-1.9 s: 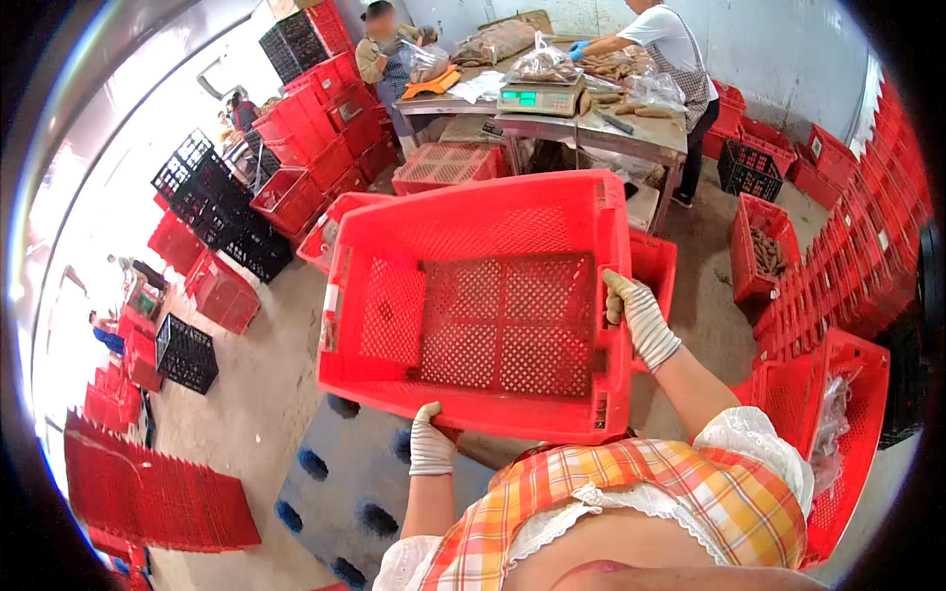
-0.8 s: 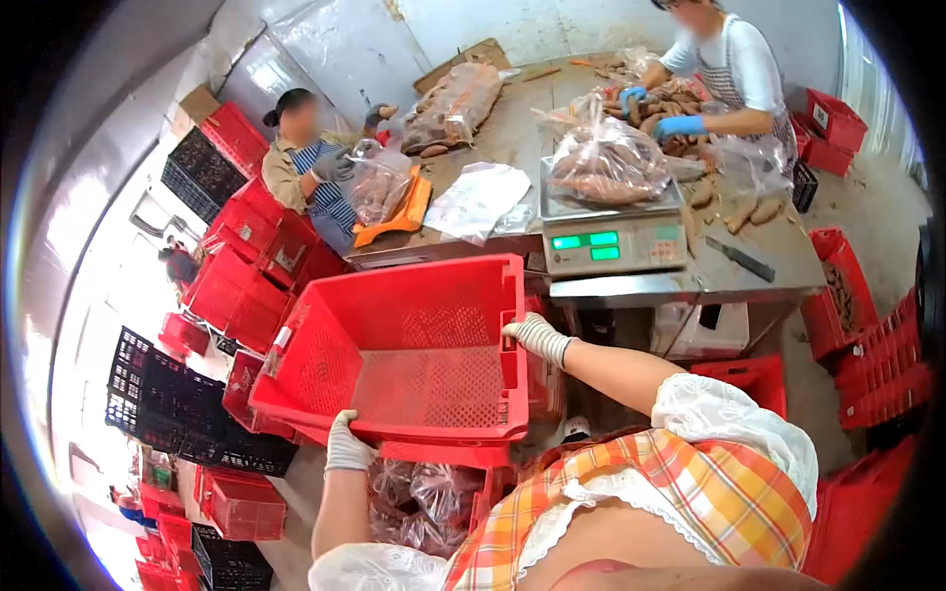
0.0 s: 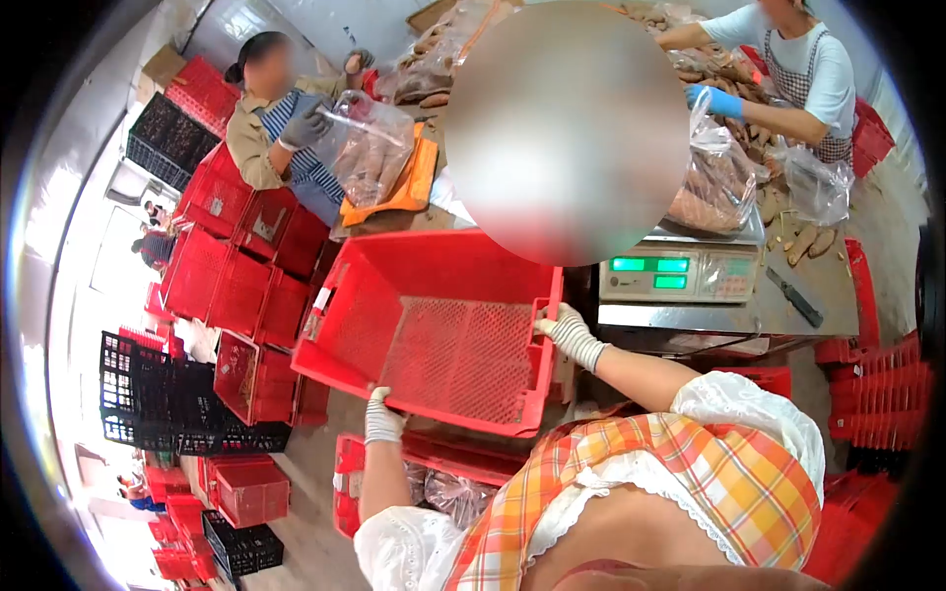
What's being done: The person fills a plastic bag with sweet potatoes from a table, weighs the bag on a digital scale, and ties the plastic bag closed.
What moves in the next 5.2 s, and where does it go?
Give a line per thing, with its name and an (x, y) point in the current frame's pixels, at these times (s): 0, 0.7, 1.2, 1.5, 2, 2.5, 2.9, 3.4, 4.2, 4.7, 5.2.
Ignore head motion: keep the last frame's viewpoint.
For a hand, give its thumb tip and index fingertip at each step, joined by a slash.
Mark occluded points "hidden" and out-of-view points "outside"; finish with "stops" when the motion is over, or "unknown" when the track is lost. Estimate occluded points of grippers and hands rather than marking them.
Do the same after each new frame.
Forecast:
red plastic crate: (436, 334) (456, 321) (434, 288) stops
tied bag of sweet potatoes: (709, 185) (709, 185) (709, 185) (718, 175) (731, 159) (585, 168) (455, 315) (490, 307) (525, 293) (525, 274) (525, 274)
left hand: (385, 387)/(389, 380) (396, 378)/(353, 384) (611, 235)/(572, 188) (703, 152)/(694, 115) (680, 67)/(688, 94) (457, 58)/(470, 98) (390, 266)/(403, 290) (444, 280)/(452, 291) (516, 267)/(526, 270) (547, 192)/(525, 168) (511, 185)/(505, 185)
right hand: (534, 323)/(540, 316) (598, 338)/(604, 306) (721, 322)/(722, 310) (767, 282)/(761, 274) (775, 262)/(767, 254) (749, 233)/(740, 226) (738, 209)/(732, 202) (709, 205)/(705, 197) (771, 183)/(775, 170) (776, 167)/(778, 158) (765, 170)/(764, 159)

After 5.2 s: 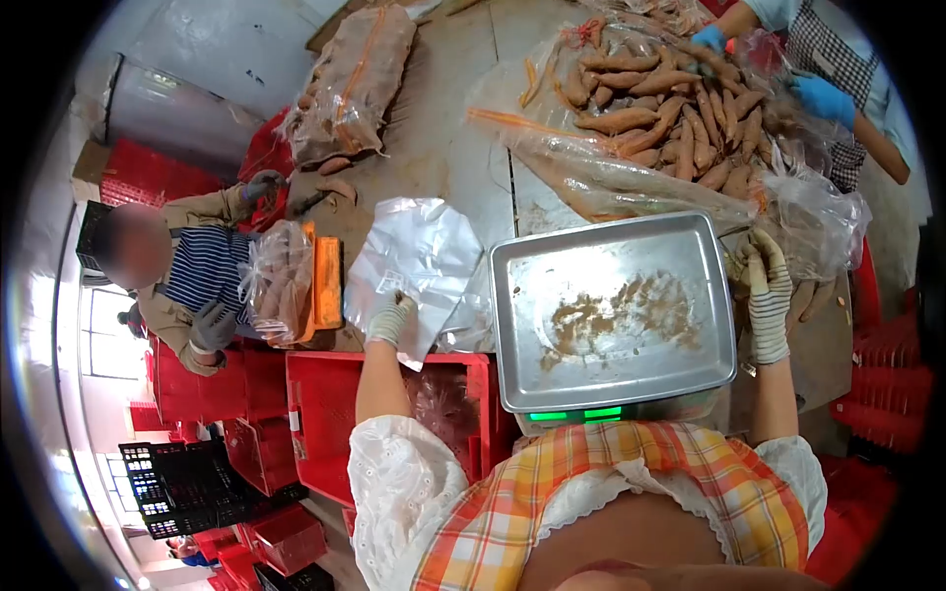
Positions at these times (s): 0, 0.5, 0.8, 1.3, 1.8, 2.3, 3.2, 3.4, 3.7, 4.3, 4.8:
clear plastic bag with label: (414, 270) (416, 276) (413, 278) (502, 226) (667, 271) (688, 317) (707, 331) (702, 325) (699, 319) (695, 318) (621, 301)
left hand: (413, 302)/(408, 303) (400, 298)/(400, 299) (361, 262)/(373, 261) (453, 238)/(440, 220) (454, 294)/(514, 315) (612, 406)/(619, 396) (632, 385)/(638, 380) (618, 379)/(619, 388) (604, 379)/(594, 401) (618, 376)/(615, 376) (453, 318)/(442, 319)
right hand: (753, 256)/(754, 233) (708, 261)/(708, 234) (711, 270)/(713, 246) (516, 235)/(508, 239) (751, 266)/(736, 268) (778, 267)/(771, 239) (666, 402)/(659, 402) (663, 387)/(654, 384) (654, 380)/(648, 387) (654, 380)/(650, 386) (790, 267)/(787, 282)

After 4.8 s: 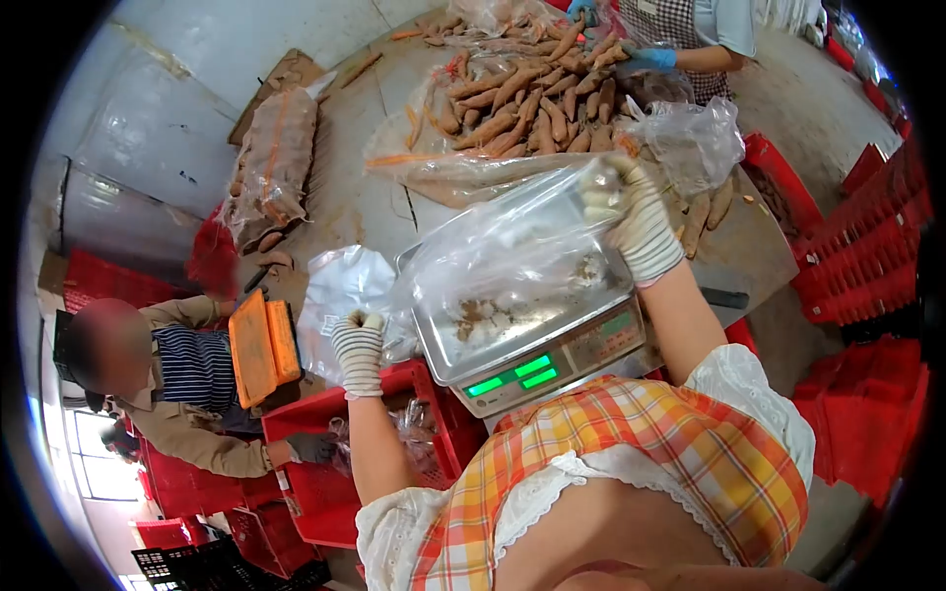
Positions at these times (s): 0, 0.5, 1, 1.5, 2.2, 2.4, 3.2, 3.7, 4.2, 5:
clear plastic bag with label: (503, 259) (504, 234) (438, 238) (439, 296) (513, 265) (512, 234) (514, 225) (501, 251) (496, 270) (511, 282)
thick sweet potato: hidden hidden hidden hidden (496, 106) (483, 128) (455, 150) (464, 209) (468, 217) (482, 220)
left hand: (375, 317)/(369, 324) (390, 253)/(375, 229) (300, 297)/(296, 272) (319, 272)/(317, 211) (481, 270)/(487, 265) (496, 239)/(504, 236) (432, 184)/(427, 172) (442, 213)/(430, 198) (438, 210)/(442, 212) (428, 208)/(445, 222)
right hand: (607, 156)/(609, 168) (574, 127)/(569, 131) (523, 215)/(530, 177) (502, 327)/(478, 303) (498, 126)/(494, 123) (498, 122)/(490, 114) (496, 131)/(484, 190) (501, 196)/(488, 251) (491, 209)/(488, 263) (493, 203)/(491, 260)

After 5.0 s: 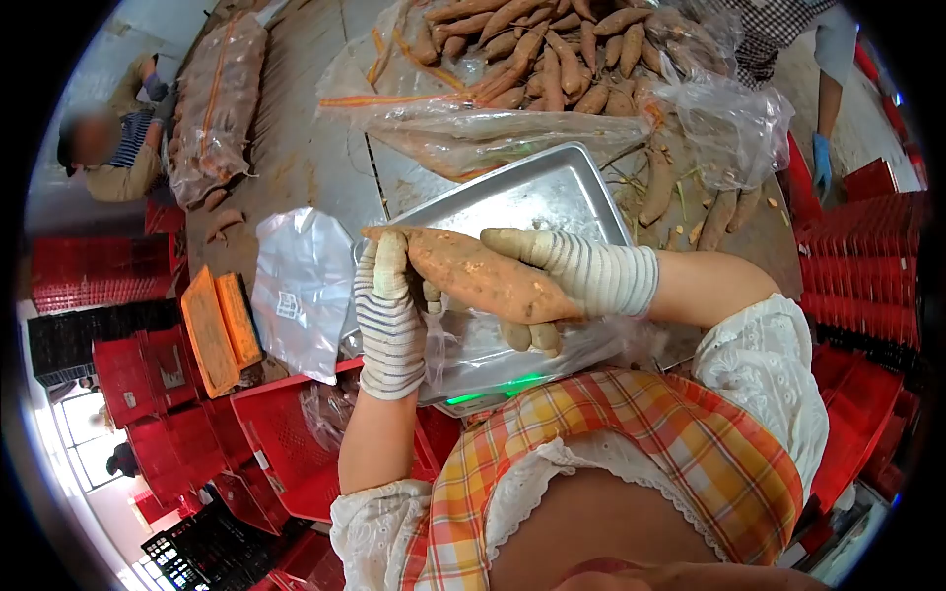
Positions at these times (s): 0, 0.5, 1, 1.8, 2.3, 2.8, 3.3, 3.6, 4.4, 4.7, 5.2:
clear plastic bag with label: (510, 347) (515, 342) (520, 344) (528, 343) (514, 331) (535, 311) (390, 394) (277, 460) (253, 518) (272, 518) (304, 485)
thick sweet potato: (476, 273) (473, 275) (471, 282) (489, 277) (493, 291) (526, 329) hidden hidden (340, 512) (398, 513) (534, 454)
long thin sweet potato: hidden hidden (614, 48) (614, 48) (614, 48) (528, 219) (533, 229) (523, 247) (489, 260) (500, 257) (659, 145)
left hand: (391, 231)/(417, 244) (389, 237)/(404, 247) (378, 243)/(398, 252) (388, 243)/(409, 251) (394, 273)/(397, 249) (437, 290)/(438, 257) (118, 544)/(78, 462) unknown
right hand: (493, 236)/(483, 313) (534, 325)/(481, 243) (556, 339)/(478, 255) (530, 267)/(475, 275) (533, 327)/(497, 267) (565, 221)/(544, 192) (596, 205)/(583, 164) (611, 221)/(602, 180) (547, 252)/(526, 217) (546, 234)/(530, 208) (687, 151)/(651, 149)

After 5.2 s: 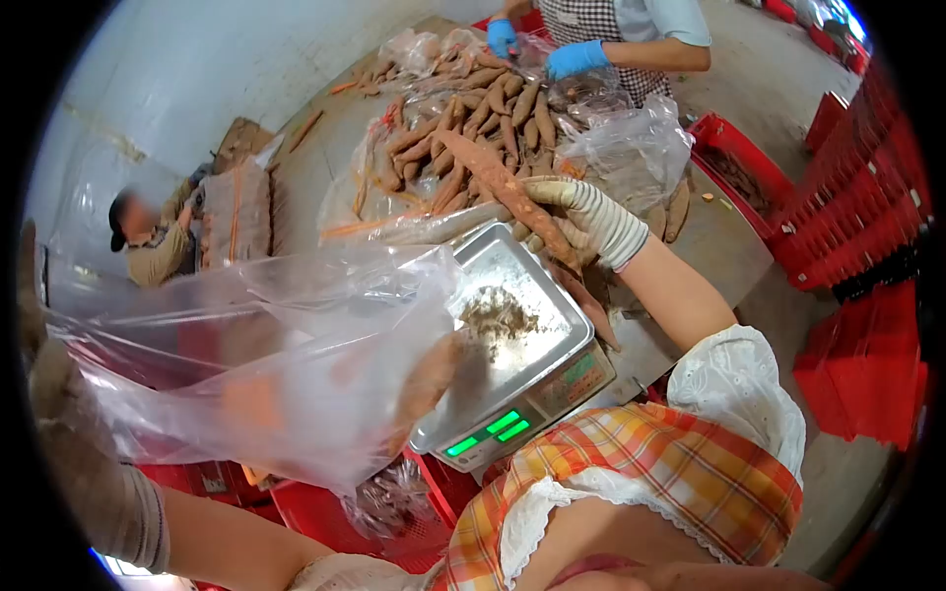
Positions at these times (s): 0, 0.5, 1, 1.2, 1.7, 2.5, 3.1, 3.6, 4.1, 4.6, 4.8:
clear plastic bag with label: (281, 362) (409, 313) (418, 312) (420, 304) (412, 316) (342, 350) (436, 349) (445, 352) (447, 346) (442, 324) (441, 325)
thick sweet potato: (424, 387) (443, 361) (452, 348) (456, 339) (449, 345) (414, 370) (480, 388) (483, 389) (489, 387) hidden hidden
long thin sweet potato: (506, 192) (479, 211) (501, 203) (504, 174) (455, 147) (359, 328) (401, 342) (439, 353) (449, 344) (459, 323) (456, 323)
right hand: (532, 186)/(512, 198) (520, 207)/(499, 226) (508, 206)/(497, 216) (508, 167)/(495, 170) (446, 168)/(446, 144) (385, 343)/(366, 321) (436, 338)/(417, 332) (438, 354)/(424, 346) (394, 247)/(391, 235) (447, 170)/(450, 166) (465, 175)/(469, 166)

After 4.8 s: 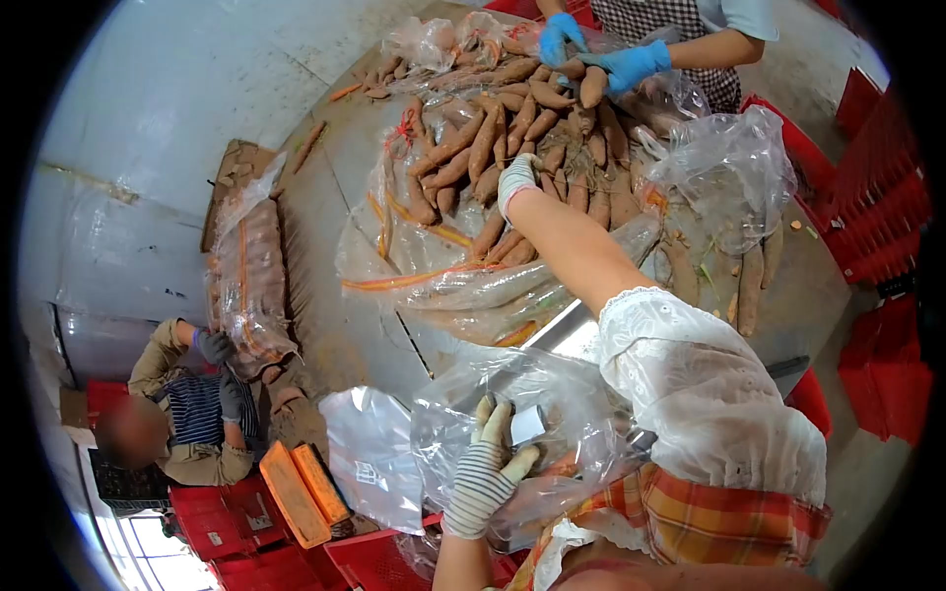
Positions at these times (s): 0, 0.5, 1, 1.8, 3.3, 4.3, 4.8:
clear plastic bag with label: (525, 436) (535, 464) (539, 491) (521, 501) (537, 471) (517, 441) (524, 462)
thick sweet potato: hidden hidden (590, 538) (581, 537) (602, 515) (602, 510) (602, 506)
long thin sweet potato: (559, 467) (542, 495) (552, 512) (543, 509) (547, 498) (535, 481) (544, 497)
tapered sweet potato: hidden (526, 179) (530, 357) (521, 489) (525, 458) (523, 435) (518, 453)
small sweet potato: hidden hidden hidden hidden (609, 200) (589, 287) (589, 287)
long curved sweet potato: hidden hidden hidden hidden hidden (543, 169) (544, 247)
left hand: (535, 454)/(505, 406) (466, 430)/(464, 393) (459, 430)/(457, 394) (415, 497)/(393, 451) (482, 464)/(485, 432) (482, 439)/(489, 417) (458, 414)/(466, 383)
right hand: (520, 204)/(522, 191) (579, 140)/(561, 160) (647, 331)/(571, 276) (568, 496)/(520, 450) (621, 237)/(621, 199) (562, 177)/(571, 166) (623, 213)/(616, 251)

